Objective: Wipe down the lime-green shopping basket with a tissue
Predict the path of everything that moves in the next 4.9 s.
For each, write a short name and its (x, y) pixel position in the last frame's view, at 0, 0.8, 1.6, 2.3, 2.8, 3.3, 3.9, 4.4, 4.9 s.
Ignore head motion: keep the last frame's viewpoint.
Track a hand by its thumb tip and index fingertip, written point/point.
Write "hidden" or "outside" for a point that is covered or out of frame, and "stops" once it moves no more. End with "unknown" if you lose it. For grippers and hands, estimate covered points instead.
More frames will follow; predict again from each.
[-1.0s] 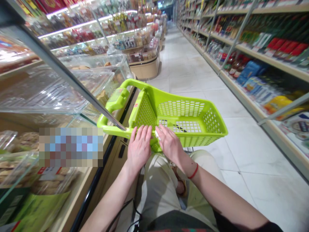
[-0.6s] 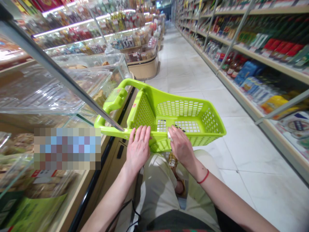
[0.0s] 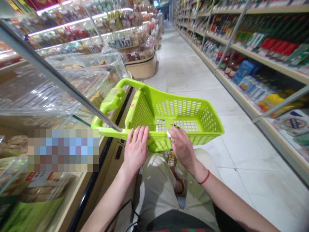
small white tissue: (169, 134) (167, 134) (167, 134) (203, 136) (212, 137) (200, 137) (201, 137) (212, 138) (185, 134)
right hand: (174, 140)/(168, 130) (172, 140)/(165, 131) (172, 140)/(164, 130) (203, 141)/(199, 129) (212, 140)/(207, 130) (203, 141)/(196, 130) (202, 141)/(197, 129) (213, 141)/(207, 130) (191, 140)/(183, 131)

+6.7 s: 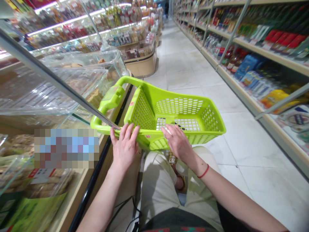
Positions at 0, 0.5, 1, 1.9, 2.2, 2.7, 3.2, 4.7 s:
small white tissue: (166, 131) (143, 133) (155, 133) (135, 132) (118, 130) (135, 133) (139, 130) (148, 132)
left hand: (134, 140)/(138, 127) (134, 140)/(136, 125) (129, 142)/(129, 128) (122, 134)/(113, 124) (120, 136)/(112, 124) (121, 135)/(113, 124) (122, 134)/(113, 124) (124, 133)/(112, 124)
right hand: (169, 138)/(160, 129) (147, 136)/(140, 131) (159, 137)/(152, 129) (141, 134)/(133, 128) (121, 132)/(117, 123) (139, 135)/(133, 127) (145, 138)/(135, 133) (154, 138)/(144, 133)

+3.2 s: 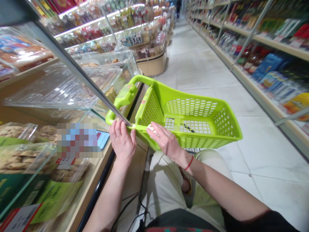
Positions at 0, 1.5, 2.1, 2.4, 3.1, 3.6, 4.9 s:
small white tissue: (151, 128) (159, 130) (150, 127) (171, 132) (184, 130) (169, 130) (226, 139)
left hand: (134, 130)/(126, 120) (136, 130)/(125, 120) (154, 138)/(145, 120) (155, 137)/(147, 121) (163, 140)/(156, 124) (166, 141)/(162, 126) (169, 142)/(164, 126)
right hand: (155, 136)/(146, 130) (165, 137)/(155, 131) (151, 134)/(145, 126) (177, 138)/(168, 130) (191, 140)/(181, 131) (175, 137)/(166, 129) (231, 146)/(226, 133)

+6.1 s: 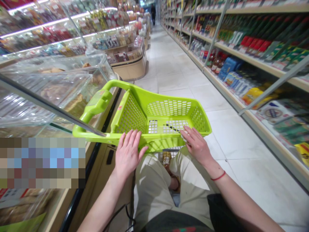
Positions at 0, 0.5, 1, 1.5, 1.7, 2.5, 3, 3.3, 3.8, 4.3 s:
small white tissue: (183, 135) (200, 136) (188, 135) (198, 135) (177, 134) (175, 135) (167, 134) (161, 136) (143, 136) (145, 136)
left hand: (146, 146)/(140, 132) (144, 145)/(140, 132) (142, 145)/(140, 133) (142, 145)/(137, 130) (141, 145)/(136, 132) (137, 144)/(132, 131) (134, 144)/(127, 130) (134, 145)/(126, 130) (133, 146)/(123, 131) (133, 145)/(123, 131)
right hand: (190, 139)/(181, 130) (202, 140)/(196, 129) (193, 139)/(184, 130) (201, 139)/(193, 129) (184, 139)/(175, 131) (180, 140)/(172, 130) (173, 141)/(163, 132) (167, 141)/(159, 131) (149, 141)/(141, 134) (148, 139)/(142, 132)

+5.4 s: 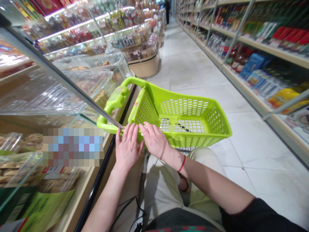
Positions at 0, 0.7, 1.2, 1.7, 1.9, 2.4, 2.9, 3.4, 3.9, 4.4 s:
small white tissue: (142, 130) (145, 130) (142, 131) (126, 132) (128, 132) (140, 132) (151, 133) (141, 132) (164, 134) (161, 134)
left hand: (142, 139)/(138, 124) (138, 141)/(128, 128) (128, 134)/(117, 122) (121, 132)/(119, 122) (121, 131)/(119, 123) (125, 131)/(119, 123) (131, 131)/(119, 123) (134, 131)/(119, 123) (134, 131)/(119, 123) (136, 131)/(119, 123)
right hand: (146, 135)/(140, 126) (150, 136)/(142, 128) (147, 138)/(139, 131) (128, 135)/(123, 126) (129, 136)/(126, 128) (142, 136)/(138, 128) (155, 138)/(147, 130) (144, 136)/(139, 127) (168, 139)/(161, 128) (166, 139)/(158, 129)

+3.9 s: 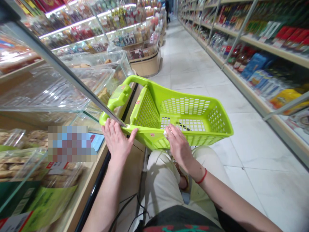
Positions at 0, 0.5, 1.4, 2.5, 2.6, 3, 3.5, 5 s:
small white tissue: (166, 133) (163, 132) (179, 133) (175, 132) (175, 132) (196, 135) (192, 134) (222, 137)
left hand: (136, 129)/(122, 121) (138, 129)/(121, 121) (140, 127)/(121, 120) (163, 139)/(152, 120) (167, 141)/(161, 122) (168, 143)/(162, 125) (168, 143)/(162, 126) (171, 144)/(167, 128)
right hand: (169, 137)/(163, 126) (168, 137)/(160, 128) (183, 139)/(176, 129) (178, 137)/(173, 128) (179, 137)/(173, 128) (201, 139)/(195, 128) (201, 139)/(191, 128) (226, 140)/(221, 129)

